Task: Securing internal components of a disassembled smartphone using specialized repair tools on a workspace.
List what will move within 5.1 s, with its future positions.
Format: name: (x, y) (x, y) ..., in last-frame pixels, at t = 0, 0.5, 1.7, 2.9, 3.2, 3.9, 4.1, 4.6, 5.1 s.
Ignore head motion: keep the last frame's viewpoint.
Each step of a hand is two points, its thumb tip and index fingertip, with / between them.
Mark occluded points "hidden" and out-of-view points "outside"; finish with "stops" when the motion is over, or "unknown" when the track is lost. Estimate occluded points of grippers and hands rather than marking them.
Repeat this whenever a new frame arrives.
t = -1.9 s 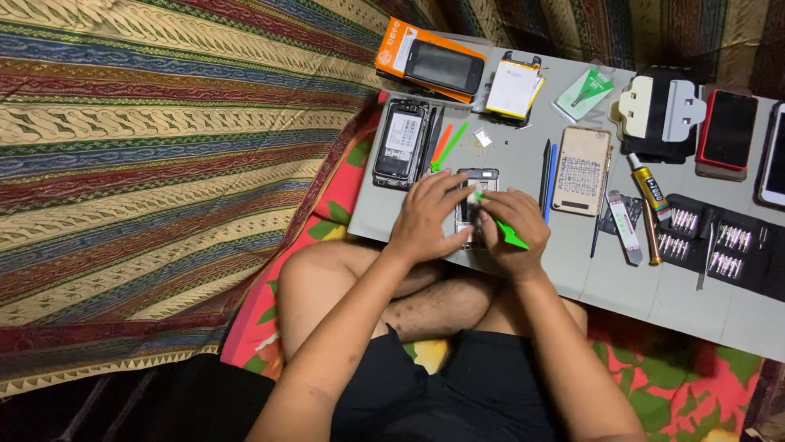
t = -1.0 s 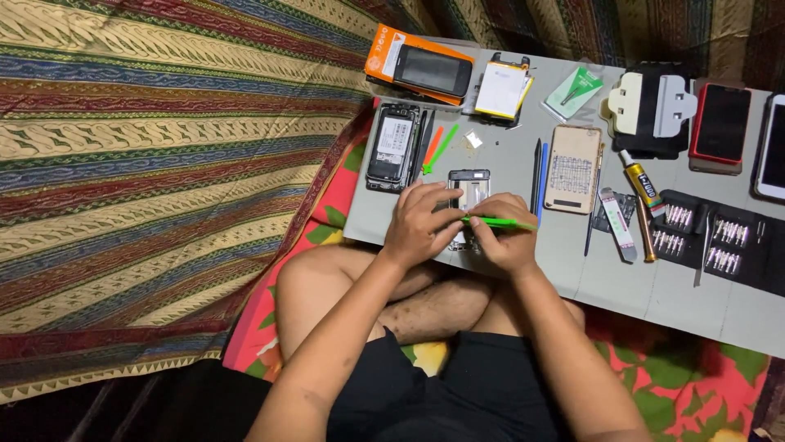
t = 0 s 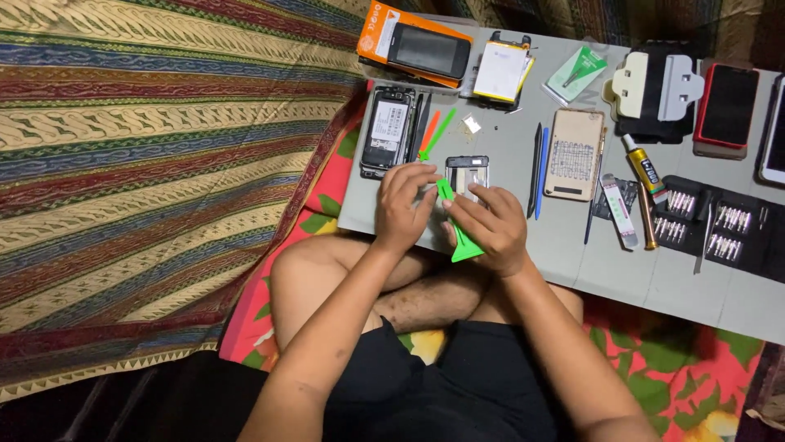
green plastic pry tool with wide flat blade: (457, 226) (476, 221) (488, 208) (488, 208) (487, 204) (488, 206) (488, 207) (495, 203) (497, 202)
left hand: (439, 188)/(441, 178) (464, 207)/(465, 180) stops
right hand: (447, 217)/(444, 202) (465, 202)/(468, 204) (479, 188)/(481, 193) (482, 187)/(481, 193) (478, 185)/(481, 189) (478, 183)/(481, 189) (477, 186)/(480, 191) (479, 186)/(483, 187) (477, 186)/(482, 181)

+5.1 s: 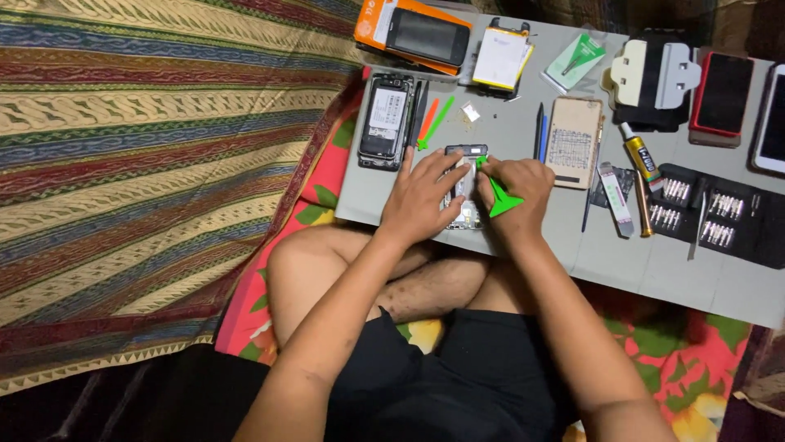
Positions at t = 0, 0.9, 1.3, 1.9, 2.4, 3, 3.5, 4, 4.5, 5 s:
green plastic pry tool with wide flat blade: (497, 190) (486, 186) (505, 156) (489, 178) (489, 177) (486, 169) (481, 194) stops
right hand: (476, 175)/(482, 170) (474, 163)/(477, 167) (489, 158)/(490, 158) (475, 165)/(482, 162) (473, 169)/(486, 169) (474, 162)/(484, 160) (473, 175)/(474, 178) (475, 165)/(475, 172) (479, 176)/(479, 186) (476, 170)/(477, 177)

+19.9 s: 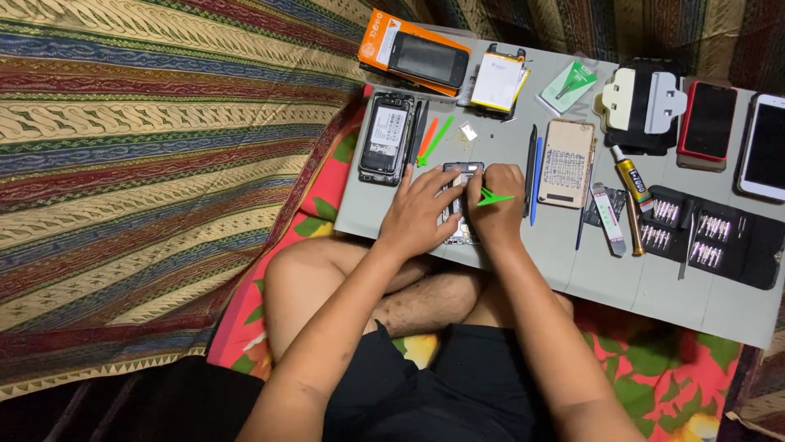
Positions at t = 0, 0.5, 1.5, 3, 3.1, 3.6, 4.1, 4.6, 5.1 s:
green plastic pry tool with wide flat blade: (489, 196) (488, 195) (487, 196) (537, 163) (513, 170) (507, 177) (518, 196) (493, 155) (505, 183)
right hand: (478, 172)/(482, 192) (477, 170)/(481, 190) (476, 167)/(479, 191) (509, 177)/(538, 150) (503, 189)/(522, 161) (504, 192)/(508, 178) (520, 208)/(526, 199) (494, 167)/(498, 162) (498, 193)/(515, 193)

